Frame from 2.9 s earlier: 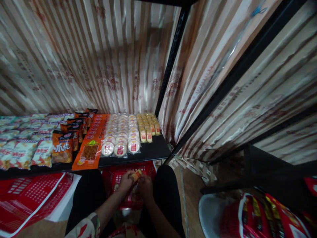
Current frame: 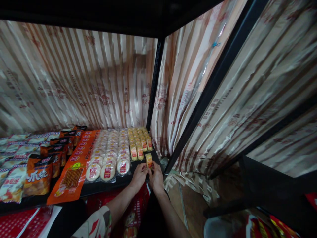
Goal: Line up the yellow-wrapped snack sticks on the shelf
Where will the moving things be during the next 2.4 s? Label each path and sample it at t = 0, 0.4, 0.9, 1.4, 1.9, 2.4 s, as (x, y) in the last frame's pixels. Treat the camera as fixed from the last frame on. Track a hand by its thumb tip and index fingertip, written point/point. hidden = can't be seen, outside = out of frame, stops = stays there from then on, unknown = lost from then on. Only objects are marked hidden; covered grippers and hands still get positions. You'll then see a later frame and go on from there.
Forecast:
yellow-wrapped snack stick: (149, 161) (148, 157) (148, 152) (147, 150) stops
left hand: (146, 170)/(149, 166) (147, 165)/(149, 162) (147, 161)/(148, 157) (146, 161)/(146, 156) (141, 161)/(140, 155) (141, 161)/(140, 156)
right hand: (150, 168)/(151, 161) (151, 164)/(151, 157) (150, 159)/(150, 153) (150, 157)/(149, 151) stops

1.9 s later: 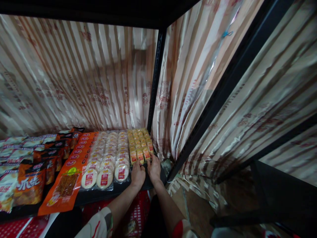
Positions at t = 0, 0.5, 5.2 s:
left hand: (141, 167)/(140, 159) (141, 167)/(140, 160) (109, 223)/(111, 221)

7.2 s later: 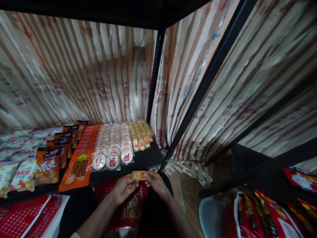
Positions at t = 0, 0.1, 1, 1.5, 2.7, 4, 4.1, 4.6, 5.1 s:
yellow-wrapped snack stick: (139, 175) (140, 173) (145, 169) (149, 159) (154, 142) (151, 139) stops
right hand: (144, 174)/(143, 177) (145, 172)/(144, 175) (149, 172)/(147, 166) (150, 164)/(151, 159) (155, 148)/(157, 144) (152, 146)/(150, 141) (152, 147)/(150, 141) (152, 147)/(150, 141) (152, 151)/(150, 145)

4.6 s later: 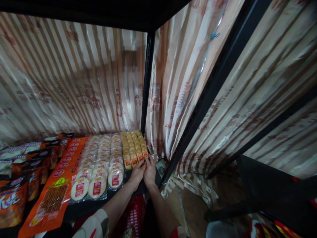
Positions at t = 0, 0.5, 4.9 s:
left hand: (147, 164)/(148, 160) (145, 170)/(148, 168) (101, 237)/(102, 234)
right hand: (147, 164)/(144, 156) (146, 170)/(144, 162) (106, 233)/(108, 232)

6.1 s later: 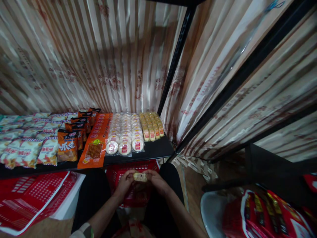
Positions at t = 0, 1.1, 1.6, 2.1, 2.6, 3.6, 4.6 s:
yellow-wrapped snack stick: (140, 177) (143, 174) (144, 169) (146, 170) (148, 169) (153, 144) (149, 140)
right hand: (144, 176)/(144, 175) (149, 178)/(149, 174) (151, 173)/(150, 170) (150, 175)/(148, 166) (149, 175)/(147, 167) (153, 148)/(154, 145) (153, 146)/(151, 140)

